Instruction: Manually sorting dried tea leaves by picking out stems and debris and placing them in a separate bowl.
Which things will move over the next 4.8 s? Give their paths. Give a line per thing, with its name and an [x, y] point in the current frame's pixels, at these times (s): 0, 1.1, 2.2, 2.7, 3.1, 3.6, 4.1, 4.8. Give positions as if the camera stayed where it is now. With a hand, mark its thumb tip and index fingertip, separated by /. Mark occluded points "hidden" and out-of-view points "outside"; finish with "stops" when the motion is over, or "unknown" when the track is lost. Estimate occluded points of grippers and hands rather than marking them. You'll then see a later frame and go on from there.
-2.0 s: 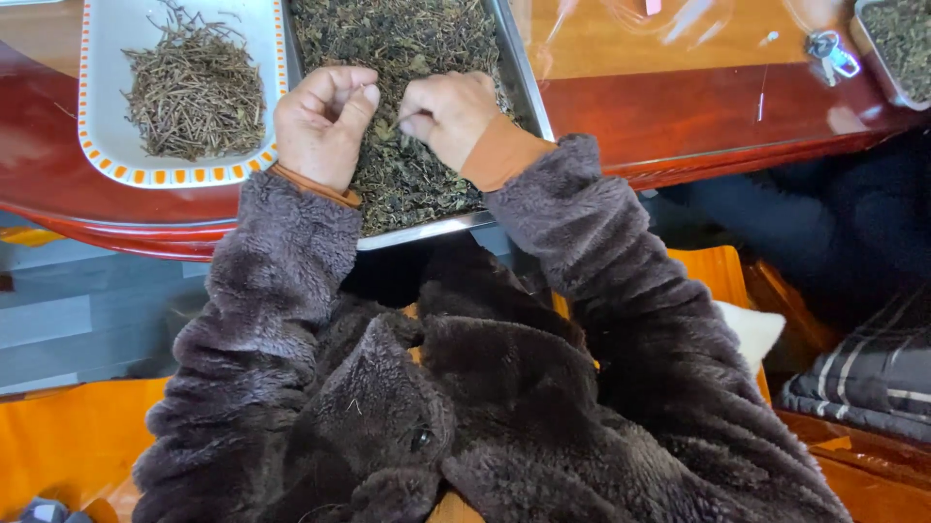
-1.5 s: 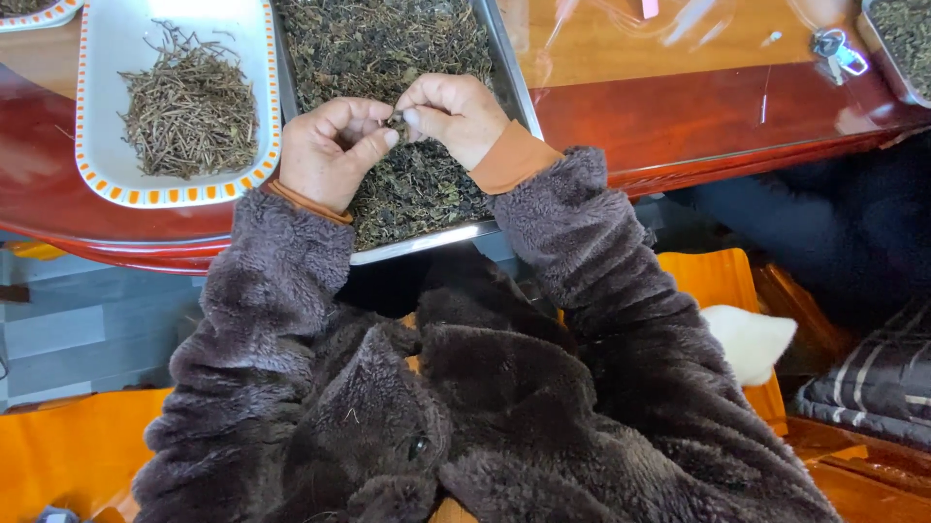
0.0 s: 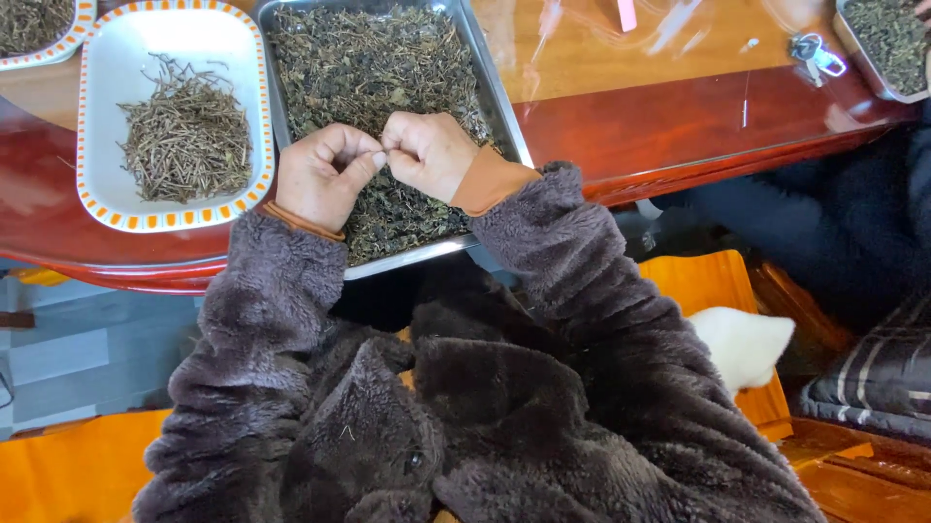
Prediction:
dark dried tea sprig: hidden hidden hidden hidden [398, 138] [374, 134] [379, 140] [379, 142]
left hand: [381, 152]/[380, 151] [366, 136]/[363, 137] [384, 139]/[384, 138] [430, 159]/[411, 141] [403, 142]/[408, 131] [378, 138]/[382, 120] [381, 146]/[384, 130] [382, 148]/[389, 129]
right hand: [391, 150]/[391, 152] [395, 130]/[391, 112] [413, 95]/[403, 92] [417, 94]/[405, 91] [417, 98]/[405, 96] [385, 142]/[387, 135] [387, 145]/[396, 149] [393, 141]/[397, 149]

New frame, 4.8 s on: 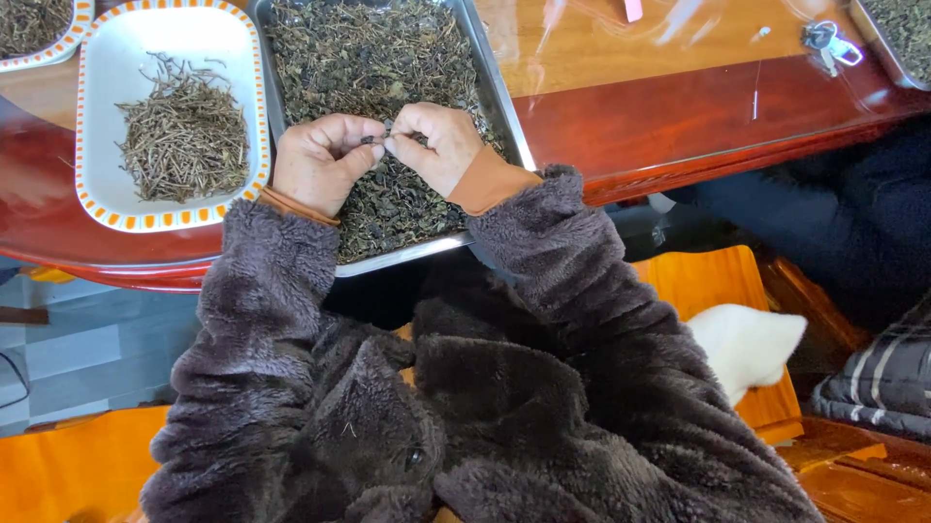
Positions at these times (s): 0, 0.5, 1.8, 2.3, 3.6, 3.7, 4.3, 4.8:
left hand: [380, 145]/[387, 126] [382, 147]/[382, 129] [368, 149]/[383, 139] [380, 141]/[380, 121] [391, 153]/[388, 136] [389, 151]/[385, 144] [376, 139]/[376, 126] [394, 158]/[388, 139]
right hand: [391, 138]/[396, 146] [389, 136]/[396, 147] [424, 162]/[423, 154] [395, 137]/[400, 141] [384, 152]/[389, 157] [382, 153]/[386, 156] [394, 139]/[385, 145] [389, 148]/[386, 146]

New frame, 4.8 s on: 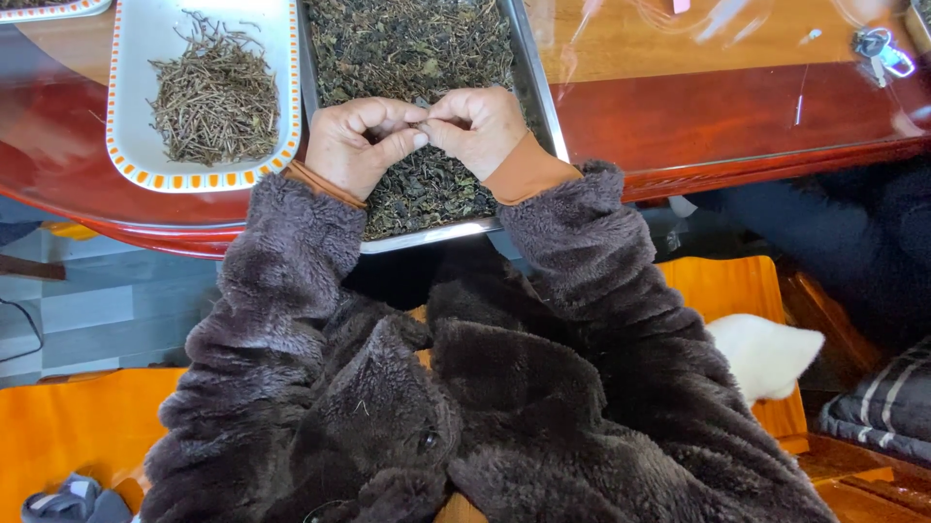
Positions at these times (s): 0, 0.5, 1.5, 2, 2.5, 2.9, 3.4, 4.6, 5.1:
left hand: [427, 137]/[423, 117] [403, 107]/[399, 112] [220, 93]/[187, 54] [398, 112]/[389, 103] [423, 126]/[422, 121] [408, 102]/[414, 99] [410, 105]/[413, 110] [381, 90]/[382, 90] [391, 99]/[399, 82]
right hand: [421, 127]/[418, 125] [431, 116]/[413, 111] [422, 135]/[415, 131] [447, 115]/[428, 94] [439, 114]/[430, 97] [444, 101]/[429, 98] [422, 119]/[427, 118] [420, 155]/[414, 148] [431, 119]/[426, 116]

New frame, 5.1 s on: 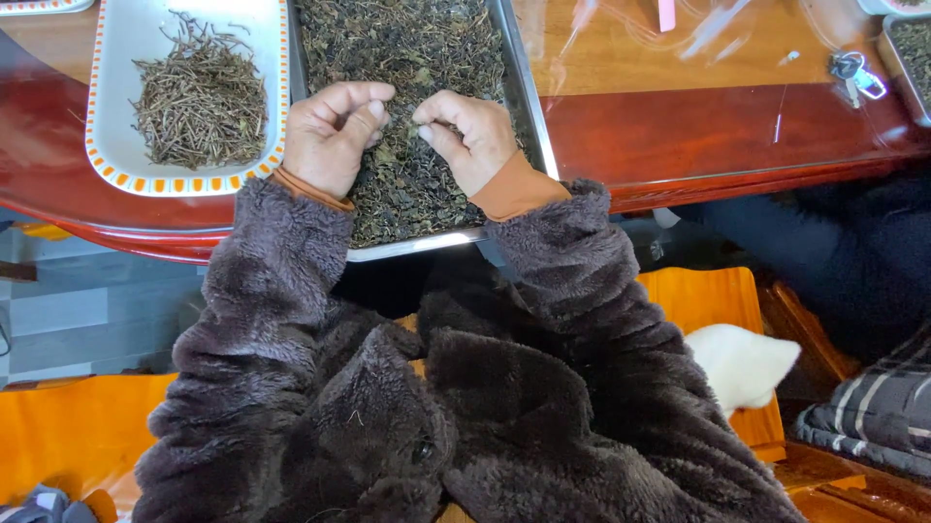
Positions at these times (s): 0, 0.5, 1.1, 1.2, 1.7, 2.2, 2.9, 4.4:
left hand: [381, 105]/[390, 89] [393, 108]/[393, 122] [377, 96]/[376, 106] [347, 84]/[344, 91] [324, 90]/[327, 80] [417, 154]/[420, 142] [400, 132]/[411, 114] [398, 132]/[398, 93]
right hand: [421, 127]/[416, 123] [424, 121]/[416, 122] [420, 117]/[421, 122] [422, 126]/[423, 132] [429, 136]/[423, 134] [448, 122]/[431, 108] [427, 109]/[432, 125] [417, 171]/[418, 166]

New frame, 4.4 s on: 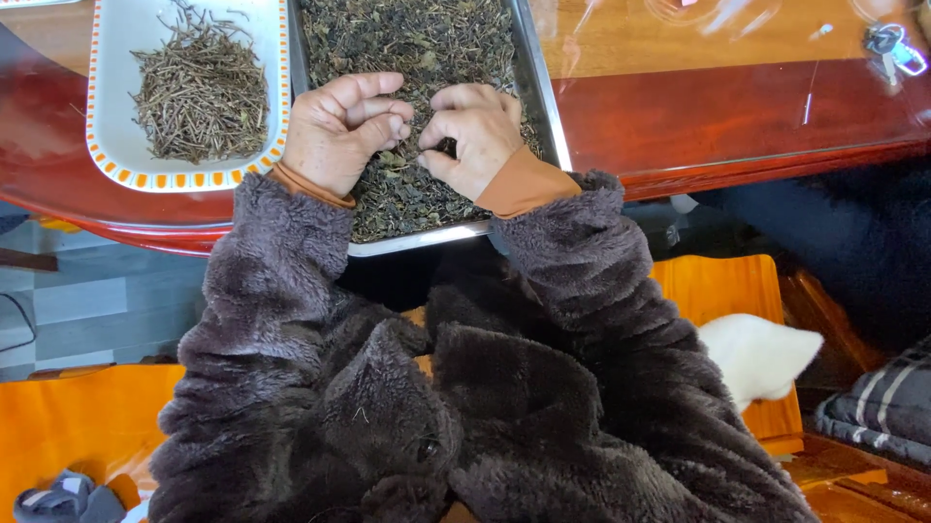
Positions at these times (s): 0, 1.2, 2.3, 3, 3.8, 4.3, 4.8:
left hand: [402, 121]/[402, 80] [410, 117]/[418, 103] [402, 122]/[404, 130] [400, 121]/[403, 127] [403, 131]/[404, 130] [323, 114]/[321, 110] [252, 114]/[237, 92]
right hand: [423, 161]/[424, 156] [431, 110]/[426, 123] [421, 146]/[419, 128] [421, 149]/[424, 127] [423, 126]/[428, 119] [421, 139]/[428, 128] [441, 119]/[430, 118]

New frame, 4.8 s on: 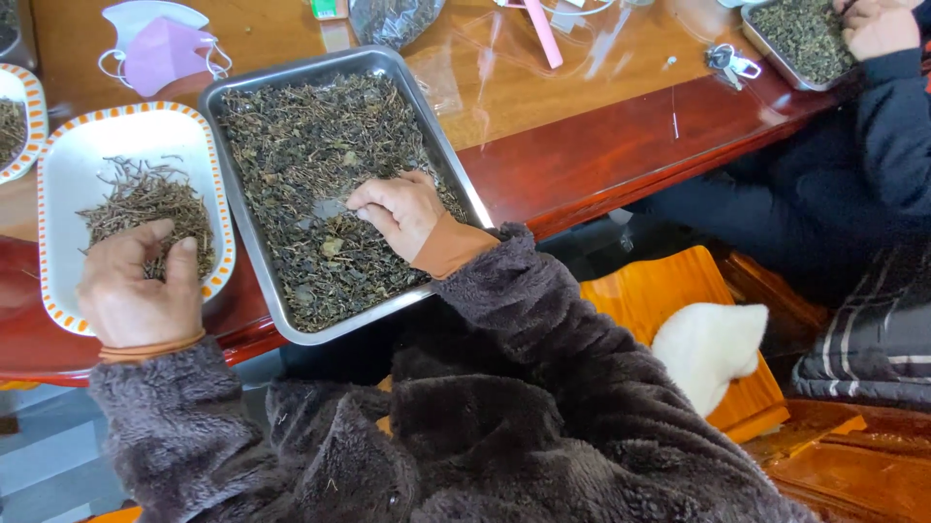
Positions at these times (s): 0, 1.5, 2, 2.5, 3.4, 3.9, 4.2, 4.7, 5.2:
thin brown tea stem: hidden hidden hidden hidden hidden hidden hidden [345, 243] [336, 215]
left hand: [185, 242]/[168, 226] [365, 225]/[349, 197] [333, 221]/[334, 196] [236, 208]/[246, 211] [343, 257]/[333, 251] [345, 261]/[341, 250] [347, 262]/[348, 251] [330, 242]/[335, 237] [323, 231]/[322, 229]
right hand: [361, 206]/[351, 207] [354, 200]/[349, 192] [354, 201]/[360, 191] [352, 198]/[349, 197] [357, 218]/[349, 217] [355, 232]/[353, 236] [379, 225]/[357, 229] [366, 250]/[365, 237] [359, 208]/[342, 205]

